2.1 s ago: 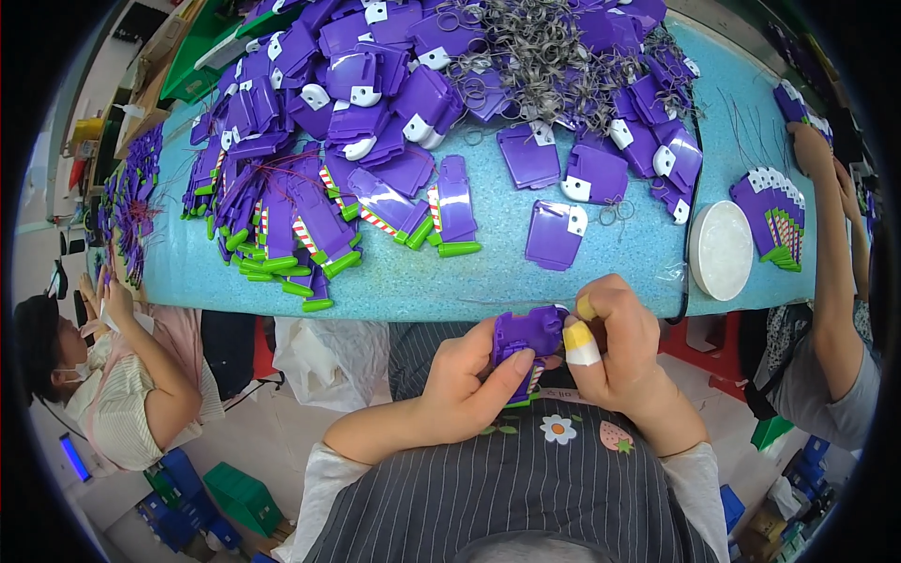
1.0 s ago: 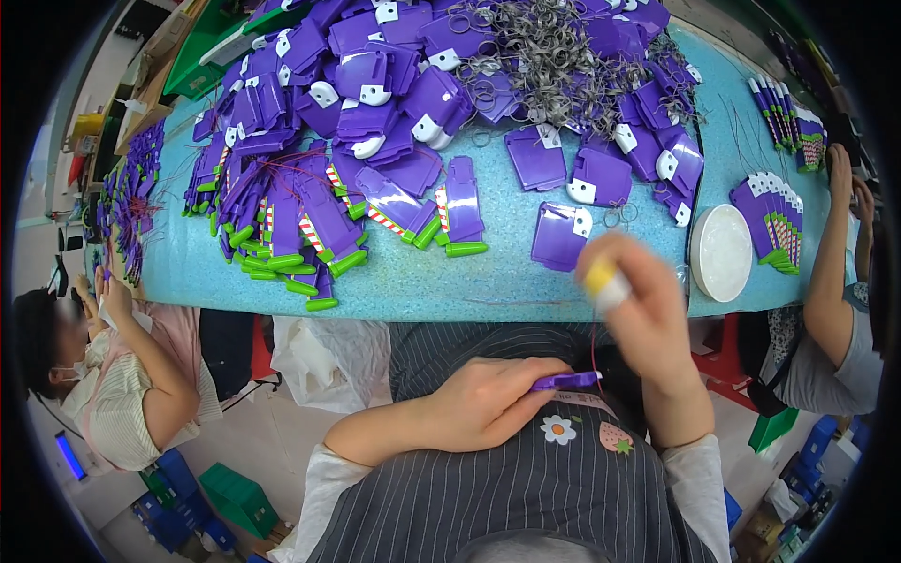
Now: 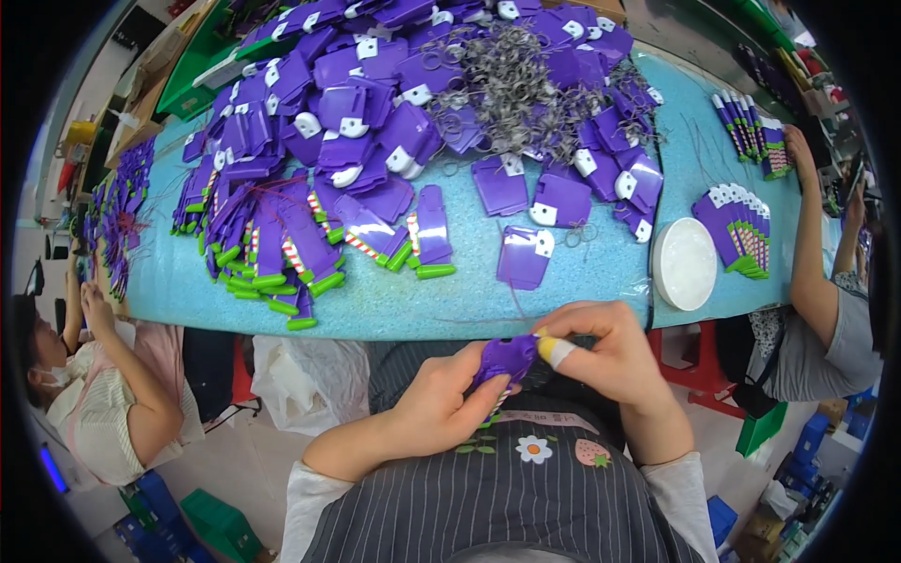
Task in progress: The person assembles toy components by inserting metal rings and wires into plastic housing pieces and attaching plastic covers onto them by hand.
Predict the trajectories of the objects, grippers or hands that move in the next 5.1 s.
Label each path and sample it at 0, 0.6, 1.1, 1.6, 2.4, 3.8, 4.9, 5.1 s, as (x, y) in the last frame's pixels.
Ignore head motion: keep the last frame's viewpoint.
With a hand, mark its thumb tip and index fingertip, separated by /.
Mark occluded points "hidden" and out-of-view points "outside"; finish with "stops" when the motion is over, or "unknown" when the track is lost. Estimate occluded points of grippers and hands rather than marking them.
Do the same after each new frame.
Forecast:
purple housing half with striped leg and wire: (507, 362) (467, 357) (491, 369) (520, 353) (534, 413) (492, 410) (512, 369) (509, 364)
purple cover with white corner: (525, 258) (525, 258) (525, 258) (525, 258) (525, 258) (511, 366) (499, 345) (485, 337)
metal ring spring: (579, 235) (642, 235) (698, 262) (559, 340) (560, 414) hidden hidden hidden
left hand: (502, 379)/(510, 357) (467, 363)/(479, 326) (483, 378)/(497, 337) (518, 373)/(536, 325) (516, 427)/(543, 403) (510, 401)/(516, 369) (500, 360)/(502, 342) (493, 356)/(497, 335)
right hand: (546, 351)/(544, 337) (666, 245)/(668, 235) (719, 285)/(719, 276) (579, 344)/(578, 332) (576, 373)/(558, 367) (527, 372)/(542, 316) (528, 394)/(537, 377) (527, 389)/(536, 376)

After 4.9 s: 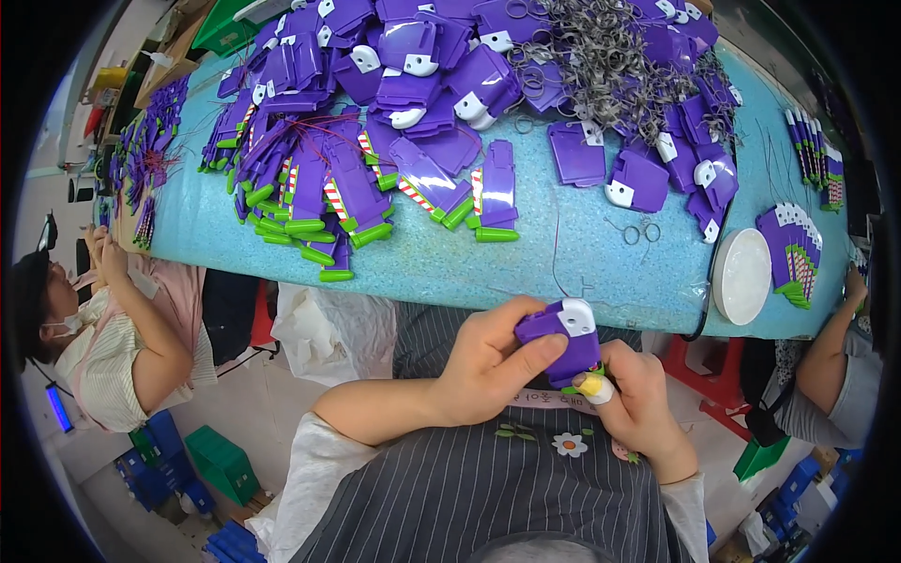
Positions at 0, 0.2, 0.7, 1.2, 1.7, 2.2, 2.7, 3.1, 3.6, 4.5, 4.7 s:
purple housing half with striped leg and wire: (570, 358) (564, 350) (717, 331) (779, 236) stops
purple cover with white corner: (559, 328) (544, 316) (725, 309) (775, 215) stops
purple housing half: (638, 182) (638, 182) (638, 182) (638, 182) (587, 302) (561, 279) (474, 248) (517, 233) (539, 325) (539, 316) (539, 316)
purple cover with white corner: (638, 177) (638, 177) (638, 177) (638, 177) (594, 294) (575, 284) (591, 204) (579, 224) stops
purple striped leg with green foot: (496, 193) (496, 193) (496, 193) (496, 193) (496, 193) (496, 193) (517, 186) (528, 293) (529, 344) (539, 357) (535, 350)
left hand: (556, 344)/(559, 323) (550, 338)/(556, 315) (620, 323)/(631, 260) (590, 217)/(623, 184) (548, 357)/(572, 287) (524, 300)/(527, 267) (441, 247)/(449, 247) (478, 244)/(522, 218) (527, 342)/(534, 308) (534, 340)/(543, 300) (537, 342)/(546, 302)
right hand: (573, 383)/(585, 366) (573, 378)/(585, 365) (727, 333)/(743, 302) (782, 234)/(800, 226) (570, 351)/(603, 249) (568, 313)/(598, 241) (524, 259)/(523, 218) (563, 361)/(560, 317) (612, 226)/(595, 186) (576, 322)/(592, 296) (580, 321)/(593, 295)

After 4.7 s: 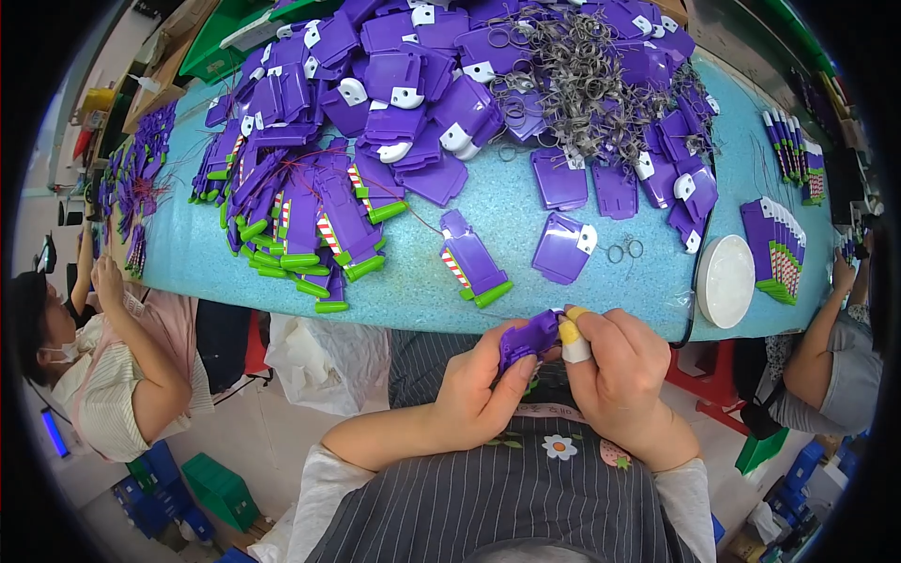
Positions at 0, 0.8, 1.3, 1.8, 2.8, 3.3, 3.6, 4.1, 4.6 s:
purple housing half: (529, 338) (540, 330) (535, 324) (507, 311) (564, 277) (539, 327) (544, 354) (596, 333) (596, 366)
purple striped leg with green foot: (528, 372) (540, 379) (548, 383) (528, 364) (578, 333) (563, 381) (564, 405) (588, 395) (582, 404)
metal ring spring: (615, 253) (615, 253) (615, 253) (620, 246) (617, 301) (756, 305) (743, 281) (629, 350) (622, 365)
left hand: (529, 363)/(535, 325) (528, 348)/(525, 309) (537, 355)/(548, 306) (511, 338)/(528, 297) (571, 300)/(581, 266) (546, 355)/(568, 317) (547, 380)/(567, 342) (585, 369)/(604, 327) (578, 392)/(599, 353)
right hand: (569, 341)/(580, 316) (549, 344)/(549, 301) (552, 344)/(555, 316) (635, 269)/(633, 249) (640, 287)/(630, 288) (759, 326)/(763, 323) (755, 304)/(760, 295) (641, 359)/(645, 348) (632, 373)/(645, 349)

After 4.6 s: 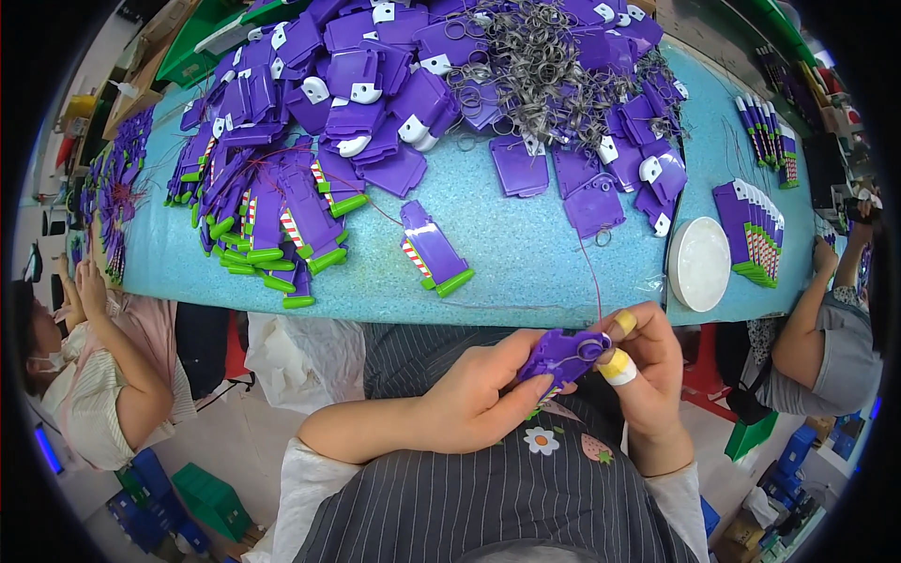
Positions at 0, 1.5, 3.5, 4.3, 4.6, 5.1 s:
purple housing half: (563, 353) (501, 361) (533, 369) (510, 326) (573, 356) (726, 202)
purple cover with white corner: (594, 208) (581, 207) (537, 360) (504, 314) (574, 344) (726, 194)
purple striped leg with green foot: (546, 391) (493, 418) (536, 396) (536, 349) (590, 366) (735, 237)
metal ring spring: (587, 350) (520, 346) hidden hidden hidden hidden
purple housing half: hidden (344, 79) (344, 79) (344, 79) (344, 79) (375, 64)
purple cover with white corner: hidden (344, 74) (344, 74) (344, 74) (344, 74) (375, 63)
left hand: (545, 380)/(564, 339) (493, 386)/(517, 346) (531, 380)/(539, 357) (508, 339)/(506, 314) (528, 377)/(525, 308) (347, 95)/(348, 34)
right hand: (601, 359)/(613, 333) (568, 215)/(597, 197) (545, 386)/(563, 351) (535, 359)/(536, 348) (605, 363)/(611, 332) (739, 217)/(748, 206)

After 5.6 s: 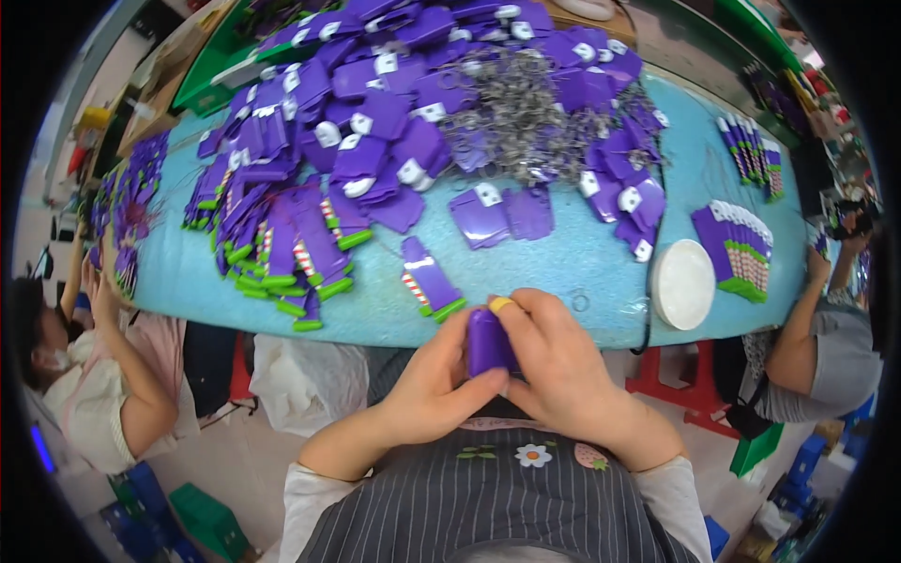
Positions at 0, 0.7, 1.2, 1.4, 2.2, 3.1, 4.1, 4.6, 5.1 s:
purple striped leg with green foot: (429, 280) (420, 279) (579, 363) (462, 341) (480, 390) (492, 405) (498, 397) (501, 393) (492, 403)
purple housing half: (484, 345) (357, 269) (384, 293) (425, 294) (477, 347) (516, 393) (504, 350) (491, 343) (504, 365)
purple cover with white corner: (493, 339) (514, 260) stops
left hand: (494, 370)/(494, 315) (347, 265)/(328, 266) (382, 298)/(388, 278) (405, 304)/(440, 275) (475, 363)/(490, 331) (506, 415)/(518, 387) (501, 366)/(498, 333) (495, 366)/(501, 334) (496, 389)/(507, 357)
right hand: (507, 377)/(500, 308) (465, 339)/(448, 292) (641, 409)/(619, 352) (526, 376)/(506, 349) (522, 356)/(530, 337) (588, 256)/(581, 252) (517, 362)/(515, 326) (527, 356)/(513, 322) (557, 357)/(549, 353)

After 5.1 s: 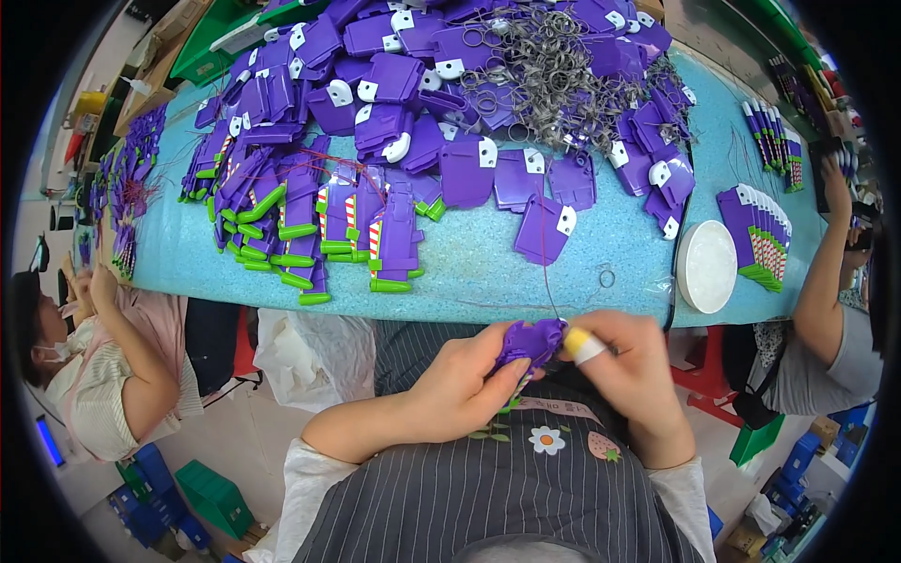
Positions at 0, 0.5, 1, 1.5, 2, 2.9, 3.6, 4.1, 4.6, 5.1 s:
purple striped leg with green foot: (518, 383) (514, 384) (511, 385) (557, 388) (551, 404) (521, 411) (531, 399) (540, 343) (541, 347) (545, 366)
purple housing half: (531, 342) (525, 339) (519, 337) (568, 331) (564, 382) (531, 371) (535, 366) (505, 313) (519, 329) (541, 353)
purple cover with white corner: (545, 229) (545, 229) (545, 229) (545, 229) (545, 229) (535, 358) (539, 368) (500, 304) (517, 321) (544, 348)
metal ring spring: (607, 277) (613, 285) (719, 277) (599, 333) (587, 384) hidden hidden hidden hidden hidden
right hand: (585, 335)/(576, 330) (630, 292)/(634, 295) (727, 298)/(736, 290) (618, 342)/(621, 331) (609, 372)/(613, 344) (549, 359)/(545, 327) (551, 373)/(571, 355) (547, 378)/(552, 353) (535, 366)/(534, 355) (555, 372)/(562, 348)

